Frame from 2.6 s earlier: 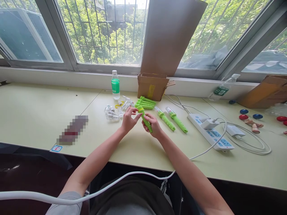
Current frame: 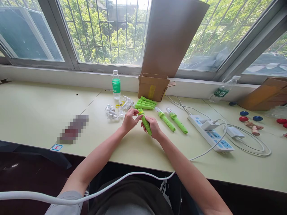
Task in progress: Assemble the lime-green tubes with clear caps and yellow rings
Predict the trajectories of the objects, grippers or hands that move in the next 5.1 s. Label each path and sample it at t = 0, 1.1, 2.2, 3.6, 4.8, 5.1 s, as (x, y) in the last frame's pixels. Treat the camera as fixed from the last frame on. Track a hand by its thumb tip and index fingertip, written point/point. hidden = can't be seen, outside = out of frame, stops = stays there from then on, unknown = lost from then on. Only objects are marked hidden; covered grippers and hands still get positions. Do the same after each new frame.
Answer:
left hand: (143, 116)/(139, 115) (143, 117)/(139, 114) (140, 115)/(138, 116) (135, 117)/(133, 111) (135, 116)/(130, 114) (135, 116)/(131, 113)

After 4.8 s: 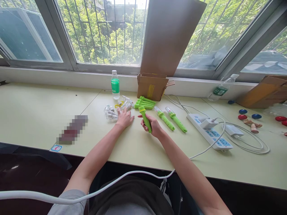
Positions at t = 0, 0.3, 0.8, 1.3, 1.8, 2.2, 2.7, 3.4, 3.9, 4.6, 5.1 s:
yellow ring: (142, 110) (142, 110) (142, 110) (142, 110) (139, 113) stops
small clear-white insert: hidden (128, 105) (128, 106) (129, 106) (130, 108) (131, 110) stops
left hand: (134, 116)/(130, 113) (134, 116)/(130, 113) (131, 112)/(132, 112) (132, 110)/(131, 109) (127, 106)/(126, 105) (127, 106)/(127, 106) (130, 108)/(130, 109) (131, 108)/(131, 109) (131, 109)/(131, 110) (131, 109)/(131, 109) (132, 109)/(131, 107)
right hand: (146, 114)/(139, 117) (146, 114)/(139, 117) (146, 114)/(139, 117) (146, 114)/(139, 117) (141, 120)/(141, 118) (141, 120)/(140, 116) (140, 122)/(139, 116) (142, 121)/(141, 118) stops

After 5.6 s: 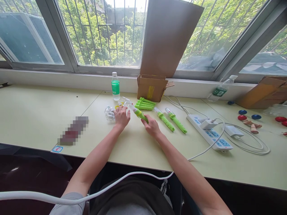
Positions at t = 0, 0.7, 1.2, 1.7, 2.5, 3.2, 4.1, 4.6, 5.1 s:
small clear-white insert: (133, 108) (133, 108) (133, 108) (130, 112) (131, 114) (132, 113) stops
clear plastic cap: (125, 107) (124, 108) (120, 106) (125, 109) (128, 113) (129, 111) stops
left hand: (129, 111)/(128, 109) (129, 115)/(131, 113) (117, 104)/(118, 102) (123, 104)/(125, 108) (129, 108)/(127, 111) (131, 108)/(125, 107) (131, 109)/(127, 107) stops

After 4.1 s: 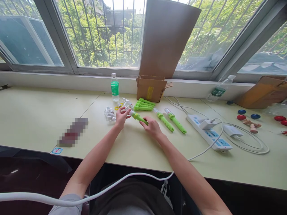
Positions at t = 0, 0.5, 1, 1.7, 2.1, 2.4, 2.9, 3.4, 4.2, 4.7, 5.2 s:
lime-green tube: (140, 119) (140, 119) (140, 119) (138, 120) (138, 120) (135, 122) (130, 124) stops
yellow ring: (135, 116) (136, 117) (136, 116) (134, 116) (133, 116) (129, 119) (126, 121) stops
small clear-white insert: (132, 113) (132, 114) (133, 113) (131, 114) (130, 113) (126, 117) (123, 118) stops
clear plastic cap: (130, 111) (130, 112) (130, 112) (129, 112) (128, 111) (124, 115) (121, 117) stops
left hand: (130, 109)/(126, 108) (131, 110)/(127, 108) (131, 110)/(127, 108) (129, 109)/(128, 109) (129, 108)/(128, 108) (124, 105)/(124, 110) (119, 103)/(120, 110) (114, 105)/(120, 110) (114, 104)/(119, 110) stops
right hand: (141, 122)/(142, 122) (140, 123)/(142, 122) (141, 121)/(142, 124) (138, 123)/(140, 125) (137, 123)/(139, 124) (136, 126)/(137, 125) (131, 127)/(132, 130) (132, 125)/(133, 131) (133, 126)/(136, 133) (132, 126)/(132, 125) (132, 126)/(134, 132)

